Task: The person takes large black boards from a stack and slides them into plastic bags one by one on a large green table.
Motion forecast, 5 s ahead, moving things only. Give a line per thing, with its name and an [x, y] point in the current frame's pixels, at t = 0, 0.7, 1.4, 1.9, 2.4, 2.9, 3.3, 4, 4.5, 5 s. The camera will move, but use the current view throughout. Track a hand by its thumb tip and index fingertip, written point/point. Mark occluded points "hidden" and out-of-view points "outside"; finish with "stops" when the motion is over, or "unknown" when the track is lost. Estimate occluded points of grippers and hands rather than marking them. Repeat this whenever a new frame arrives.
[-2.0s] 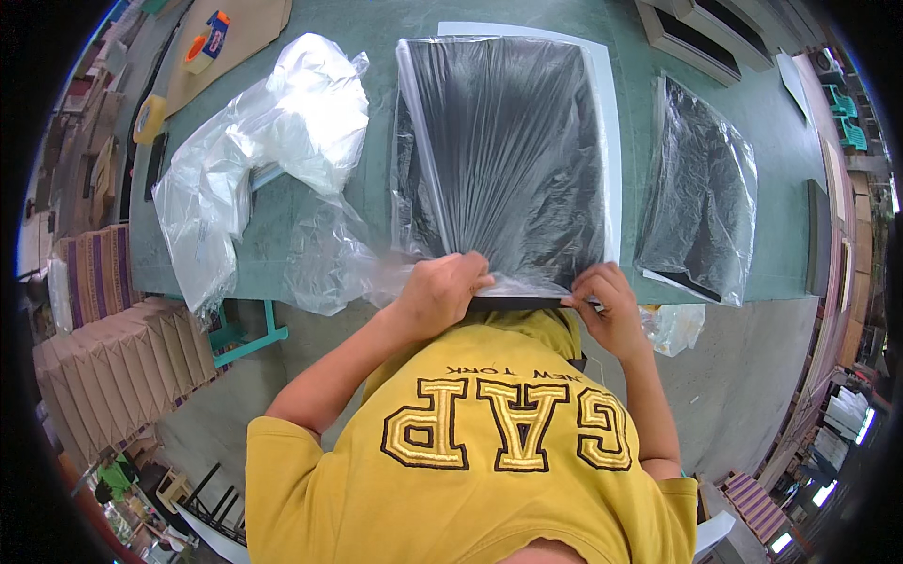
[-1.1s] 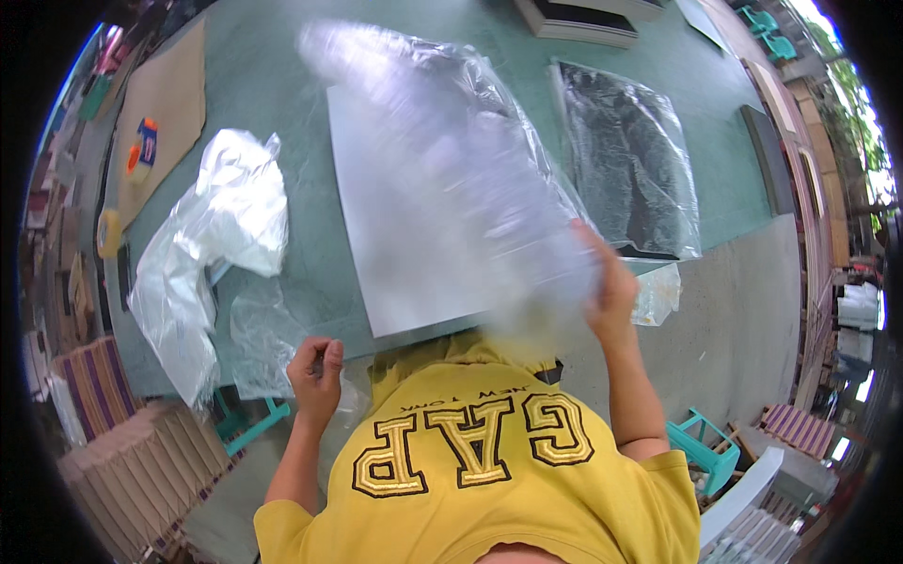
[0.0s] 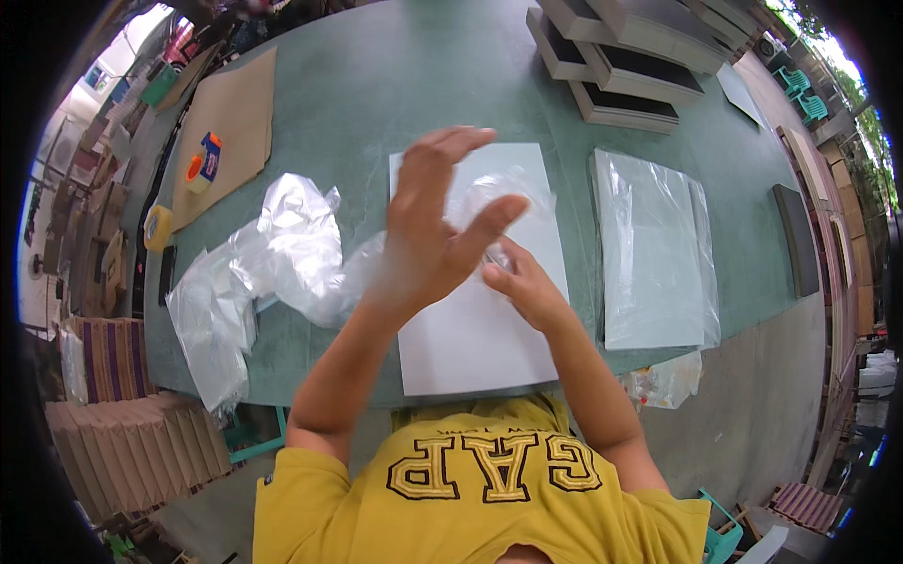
clear plastic bag: [459, 233] [472, 271] [462, 264] [466, 259] [473, 255] [420, 251] [415, 248] [479, 275] [421, 215] [474, 154]
left hand: [481, 181]/[456, 146] [470, 253]/[463, 225] [453, 248]/[452, 236] [404, 248]/[401, 255] [438, 255]/[436, 261] [495, 267]/[484, 267] [460, 276]/[453, 280] [383, 241]/[394, 254] [386, 202]/[387, 196] [385, 237]/[366, 214]
right hand: [487, 269]/[479, 245] [545, 283]/[543, 286] [555, 286]/[551, 288] [546, 243]/[535, 254] [541, 241]/[535, 259] [704, 424]/[713, 368] [537, 433]/[507, 294] [510, 257]/[495, 292] [532, 297]/[514, 293] [579, 191]/[564, 185]

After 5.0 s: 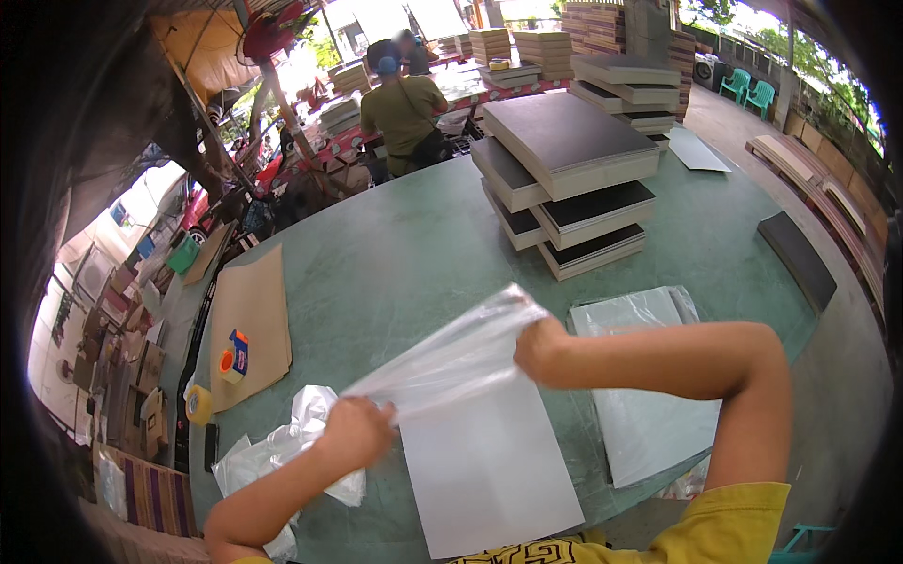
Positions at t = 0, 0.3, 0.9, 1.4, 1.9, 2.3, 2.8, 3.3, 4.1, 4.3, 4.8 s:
black and white board: [487, 462] [487, 462] [477, 447] [465, 421] [465, 459] [461, 452] [485, 443] [475, 458] [637, 383] [651, 379] [650, 375]
clear plastic bag: [451, 360] [482, 386] [448, 379] [438, 344] [452, 427] [446, 417] [478, 432] [472, 458] [639, 384] [654, 379] [652, 374]
left hand: [391, 442]/[373, 425] [423, 498]/[421, 493] [375, 399]/[385, 371] [345, 364]/[348, 351] [387, 502]/[378, 495] [461, 491]/[450, 482] [413, 532]/[413, 521] [411, 552]/[417, 550] [483, 549]/[493, 549] [482, 552]/[491, 552] [375, 494]/[371, 488]
right hand: [542, 373]/[531, 369] [510, 317]/[498, 304] [516, 348]/[500, 339] [520, 308]/[510, 308] [590, 469]/[596, 452] [491, 477]/[483, 463] [577, 486]/[576, 467] [551, 550]/[550, 520] [678, 426]/[673, 421] [683, 426]/[677, 421] [727, 453]/[731, 446]

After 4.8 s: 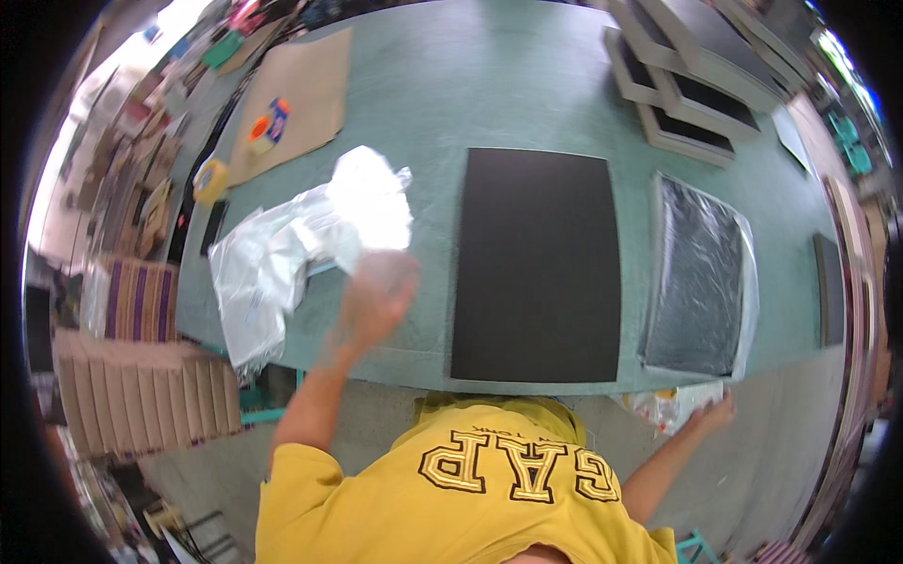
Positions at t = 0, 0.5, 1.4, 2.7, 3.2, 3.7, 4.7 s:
clear plastic bag: hidden [333, 210] [465, 300] [523, 232] [514, 214] [548, 220] [566, 333]
left hand: [411, 284]/[409, 275] [295, 199]/[294, 199] [477, 291]/[444, 247] [551, 265]/[549, 244] [320, 225]/[319, 213] [563, 256]/[550, 260] [505, 242]/[514, 256]
right hand: [724, 392]/[727, 389] [723, 282]/[728, 271] [534, 328]/[521, 324] [606, 265]/[603, 268] [687, 256]/[672, 257] [633, 233]/[615, 247] [644, 385]/[608, 395]

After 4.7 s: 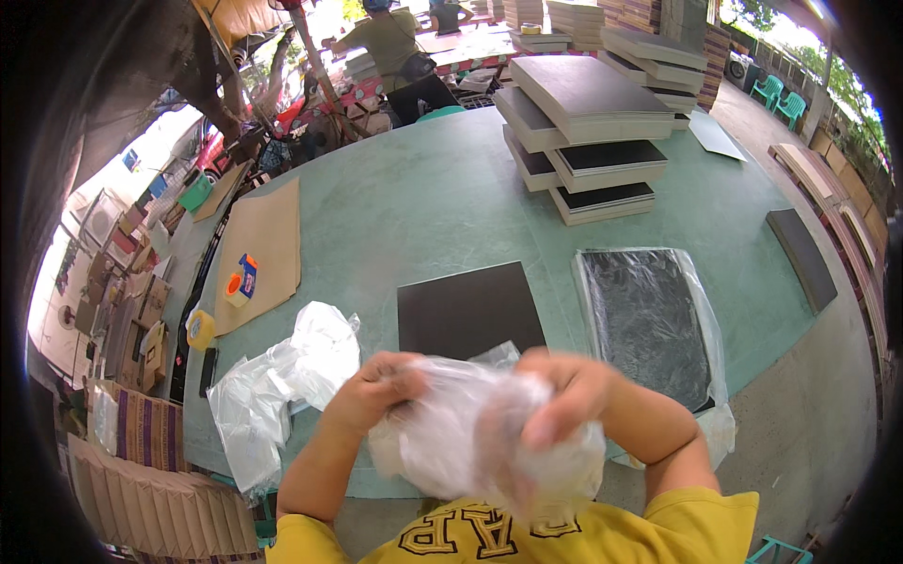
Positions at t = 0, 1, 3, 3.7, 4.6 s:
black and white board: [470, 331] [470, 331] [470, 331] [454, 373] [467, 411]
clear plastic bag: [473, 430] [470, 402] [470, 337] [470, 371] [477, 406]
left hand: [397, 372]/[413, 380] [386, 459]/[382, 455] [399, 422]/[391, 422] [406, 468]/[408, 453] [400, 505]/[405, 502]
right hand: [506, 463]/[499, 474] [513, 332]/[503, 318] [589, 403]/[601, 391] [581, 431]/[574, 416] [577, 498]/[570, 462]

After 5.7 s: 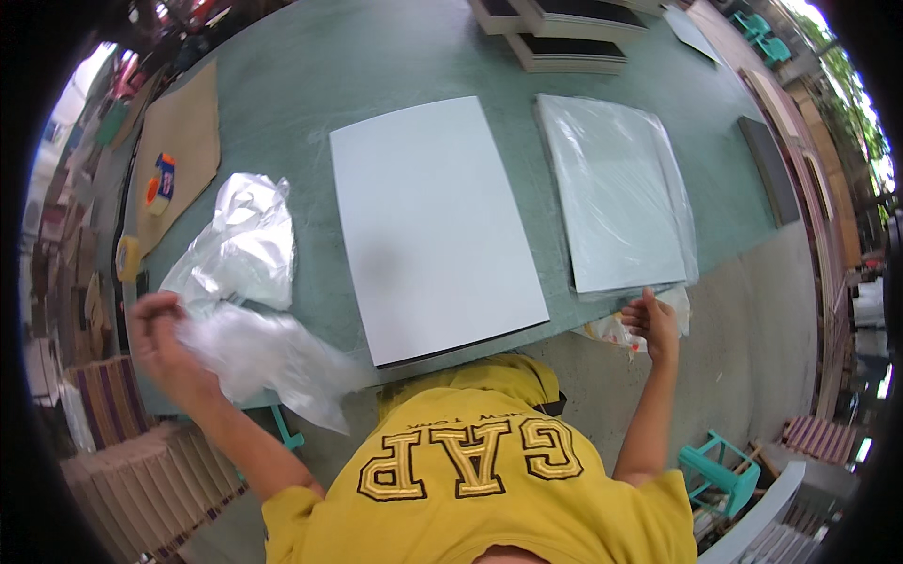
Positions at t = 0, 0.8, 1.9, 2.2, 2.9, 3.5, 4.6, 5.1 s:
black and white board: [615, 195] [592, 169] stops
clear plastic bag: [618, 195] [592, 167] stops
clear plastic bag: [268, 360] [388, 209] [393, 219] [402, 227] [285, 220] [391, 259] [369, 171] [399, 97]
left hand: [171, 316]/[174, 304] [401, 217]/[377, 194] [410, 242]/[395, 212] [297, 253]/[300, 249] [251, 224]/[245, 216] [348, 138]/[374, 189] [282, 187]/[285, 167] [313, 127]/[320, 110]
right hand: [640, 284]/[625, 296] [478, 199]/[457, 201] [464, 216]/[461, 217] [530, 186]/[522, 189] [458, 192]/[456, 207] [470, 287]/[439, 279] [492, 159]/[465, 143] [509, 82]/[500, 74]

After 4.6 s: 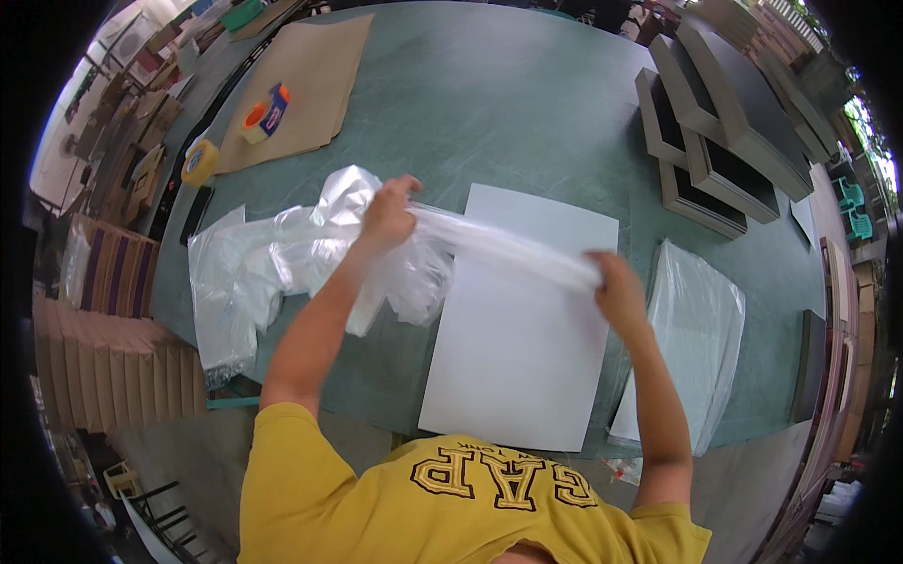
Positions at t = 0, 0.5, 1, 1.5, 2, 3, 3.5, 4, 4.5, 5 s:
black and white board: [522, 321] [537, 310] [529, 330] [523, 327] [544, 342] [719, 364] [685, 358] stops
clear plastic bag: [501, 247] [562, 194] [534, 311] [530, 294] [547, 344] [721, 366] [686, 358] stops
clear plastic bag: [413, 282] [413, 282] [413, 282] [413, 282] [413, 282] [404, 392] [369, 349] [503, 302] [504, 318] [480, 306]
left hand: [407, 208]/[419, 188] [469, 172]/[482, 157] [421, 368]/[425, 368] [459, 344]/[469, 327] [400, 439]/[407, 437] [430, 346]/[433, 345] [359, 267]/[360, 257] [541, 351]/[541, 323] [525, 336]/[532, 290] [509, 335]/[517, 296]
right hand: [607, 289]/[592, 263] [657, 226]/[652, 212] [610, 400]/[606, 406] [558, 387]/[554, 366] [567, 480]/[574, 471] [665, 428]/[671, 427] [642, 439]/[624, 440] [591, 354]/[553, 331] [558, 380]/[565, 338] [526, 326]/[550, 293]

